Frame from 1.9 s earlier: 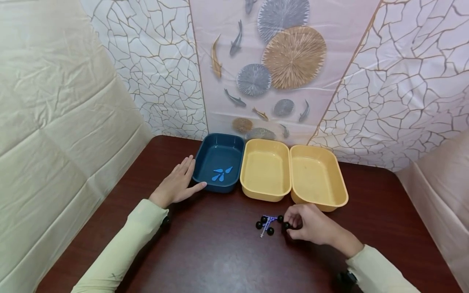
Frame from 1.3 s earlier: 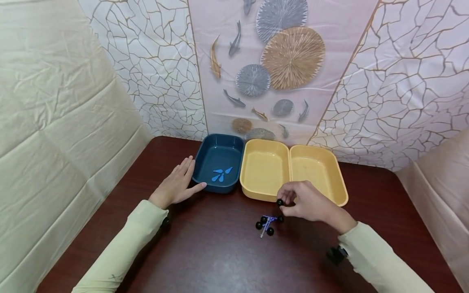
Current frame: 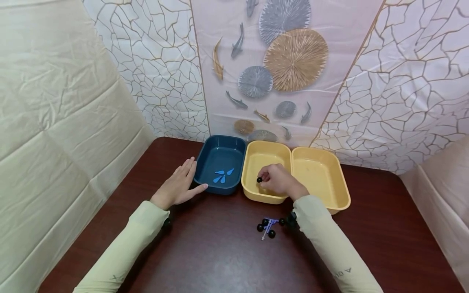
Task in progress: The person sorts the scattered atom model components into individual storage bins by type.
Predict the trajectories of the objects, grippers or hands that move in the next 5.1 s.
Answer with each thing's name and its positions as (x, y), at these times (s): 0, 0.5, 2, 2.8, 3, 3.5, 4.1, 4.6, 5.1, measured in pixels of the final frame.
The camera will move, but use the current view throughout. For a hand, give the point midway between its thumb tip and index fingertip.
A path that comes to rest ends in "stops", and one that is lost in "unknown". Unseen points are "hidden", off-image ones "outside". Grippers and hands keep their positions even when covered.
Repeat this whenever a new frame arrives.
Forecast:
black atom ball: (259, 180) (249, 176) stops
black atom ball: (282, 221) (282, 221) (282, 221) (282, 220) (283, 213) (282, 191) (272, 173) (266, 172) (263, 182)
right hand: (264, 181) (268, 176) (288, 220) (286, 220) (287, 214) (286, 192) (277, 175) (271, 174) (268, 178)

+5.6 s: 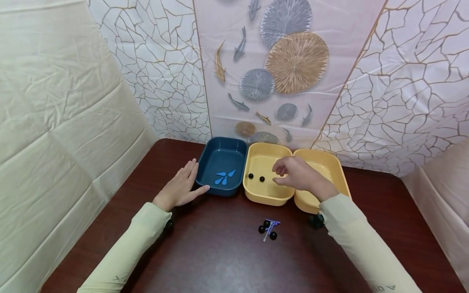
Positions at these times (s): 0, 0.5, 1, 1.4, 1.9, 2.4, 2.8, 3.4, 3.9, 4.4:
black atom ball: (273, 235) (273, 235) (273, 235) (273, 235) (273, 233) (278, 213) (278, 198) (273, 185) (267, 183) (259, 191)
right hand: (278, 176) (283, 198) (282, 221) (279, 232) (278, 232) (281, 214) (281, 200) (277, 187) (270, 184) (271, 181)

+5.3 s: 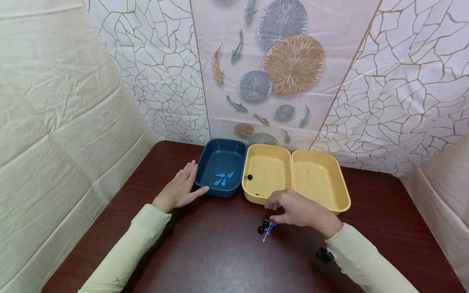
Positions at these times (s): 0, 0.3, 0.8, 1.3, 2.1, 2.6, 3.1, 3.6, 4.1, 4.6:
black atom ball: (266, 224) (266, 224) (266, 224) (265, 224) (265, 223) (266, 222) (271, 221) (277, 199) (275, 182) (268, 176)
right hand: (272, 213) (271, 219) (270, 222) (270, 223) (268, 222) (269, 221) (274, 221) (278, 201) (276, 183) (269, 178)

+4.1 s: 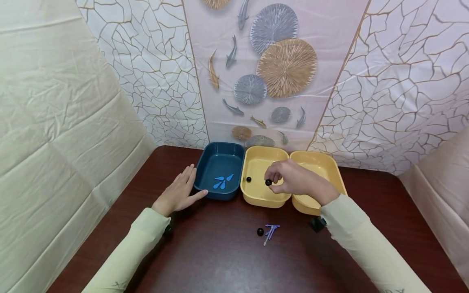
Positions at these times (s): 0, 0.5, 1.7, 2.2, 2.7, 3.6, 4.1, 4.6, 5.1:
black atom ball: (268, 182) (262, 177) (244, 184) stops
black atom ball: (260, 232) (260, 232) (260, 232) (260, 232) (260, 232) (259, 231) (258, 230) (261, 214) (259, 194)
right hand: (273, 184) (267, 179) (269, 180) (270, 181) (268, 198) (262, 229) (261, 230) (264, 215) (263, 196)

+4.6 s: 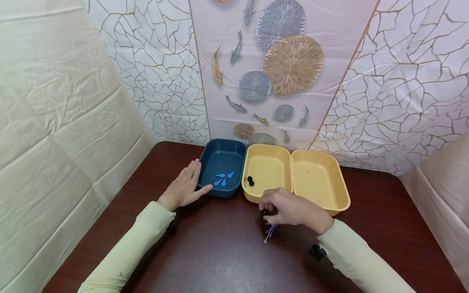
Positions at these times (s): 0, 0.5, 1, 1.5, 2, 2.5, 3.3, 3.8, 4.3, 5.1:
black atom ball: (264, 212) (263, 193) (265, 179) (267, 178) (266, 184) (260, 192) stops
right hand: (266, 213) (265, 194) (268, 181) (269, 181) (269, 184) (276, 182) (279, 211) (280, 226) (281, 229) (289, 227)

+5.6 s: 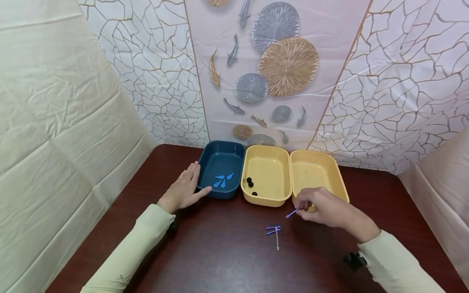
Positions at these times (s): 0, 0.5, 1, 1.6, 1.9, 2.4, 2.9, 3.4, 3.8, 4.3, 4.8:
purple bond stick: (292, 213) (304, 194) (306, 184) (301, 191) (301, 189) stops
right hand: (301, 211) (313, 194) (314, 186) (310, 191) (310, 188) (309, 188) (300, 205) (285, 220) (281, 227) stops

